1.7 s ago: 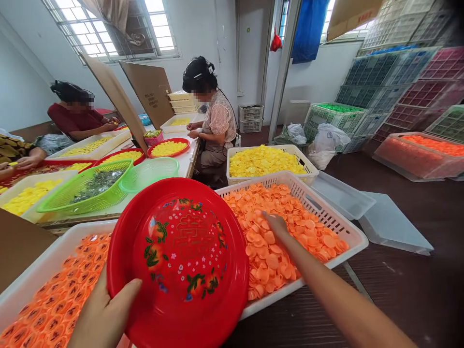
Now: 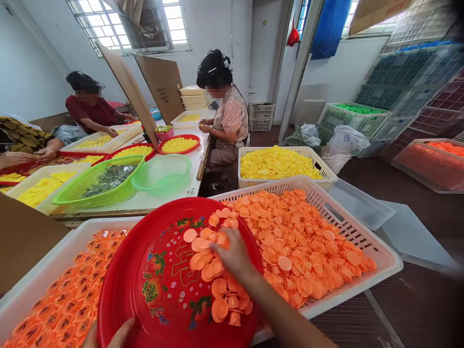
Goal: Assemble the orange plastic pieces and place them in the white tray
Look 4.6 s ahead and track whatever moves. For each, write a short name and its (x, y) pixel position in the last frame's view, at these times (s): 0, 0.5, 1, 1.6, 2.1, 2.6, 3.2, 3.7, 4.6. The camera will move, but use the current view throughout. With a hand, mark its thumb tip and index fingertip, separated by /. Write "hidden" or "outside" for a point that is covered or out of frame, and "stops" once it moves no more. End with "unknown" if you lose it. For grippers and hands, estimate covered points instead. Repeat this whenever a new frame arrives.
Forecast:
handful of orange plastic pieces: hidden (299, 246) (299, 246) (307, 257) (298, 250) (212, 243) (212, 248) (212, 248) hidden
handful of orange plastic pieces: hidden hidden hidden hidden hidden hidden hidden (292, 265) (170, 252)
right hand: (212, 244)/(218, 233) (298, 217)/(300, 215) (304, 230)/(316, 230) (293, 231)/(299, 233) (288, 218)/(288, 222) (198, 209)/(206, 217) (232, 204)/(229, 206) (276, 236)/(281, 238) (165, 230)/(168, 234)

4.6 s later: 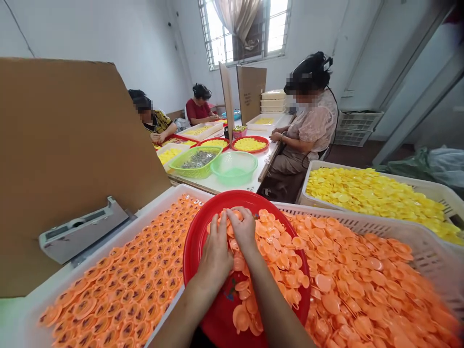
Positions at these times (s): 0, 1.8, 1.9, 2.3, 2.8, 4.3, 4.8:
round red floral tray: (245, 269) outside hidden hidden outside outside outside

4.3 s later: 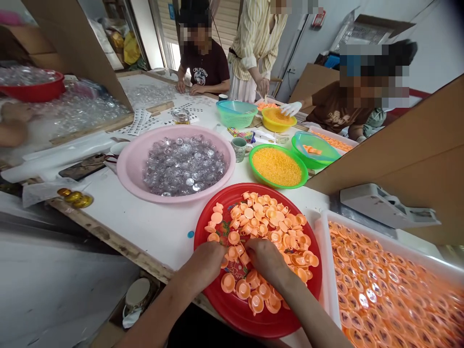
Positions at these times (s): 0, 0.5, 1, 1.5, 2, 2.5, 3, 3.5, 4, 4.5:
left hand: (224, 260)/(229, 261) (224, 257)/(232, 257) (232, 241)/(238, 249) (230, 224)/(237, 229) (216, 217)/(225, 218) (208, 227)/(211, 235) (205, 235)/(212, 240) (208, 226)/(216, 229) (215, 225)/(228, 219) (232, 219)/(235, 225)
right hand: (255, 250)/(246, 253) (251, 253)/(241, 243) (259, 234)/(256, 228) (263, 227)/(260, 228) (249, 230)/(245, 230) (221, 218)/(221, 213) (221, 219)/(217, 215) (227, 210)/(225, 209) (235, 203)/(233, 200) (239, 206)/(236, 209)

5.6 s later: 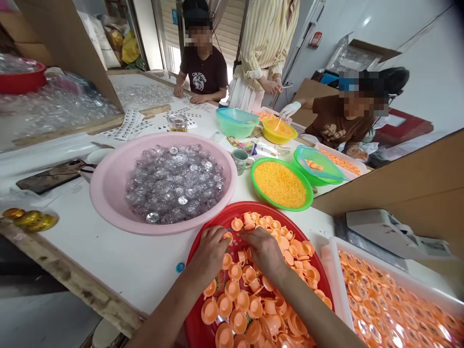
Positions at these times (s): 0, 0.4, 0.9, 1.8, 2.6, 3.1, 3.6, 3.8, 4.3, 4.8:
left hand: (225, 243)/(236, 241) (236, 246)/(241, 227) unknown
right hand: (254, 240)/(242, 239) (248, 217)/(241, 212) (239, 214)/(241, 219) (259, 234)/(247, 230) (262, 227)/(255, 224) (265, 234)/(252, 231) (258, 240)/(251, 240) (262, 248)/(256, 247) (265, 266)/(261, 266) (282, 246)/(274, 239)

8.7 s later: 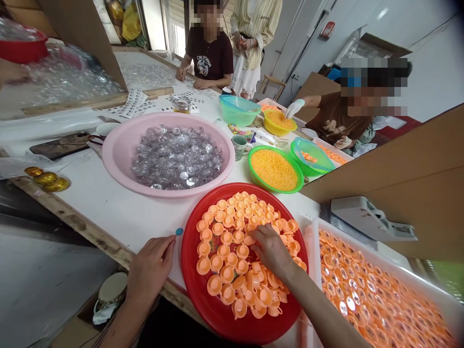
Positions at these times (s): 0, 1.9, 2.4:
right hand: (259, 242)/(250, 240) (263, 241)/(254, 238) (276, 238)/(268, 228)

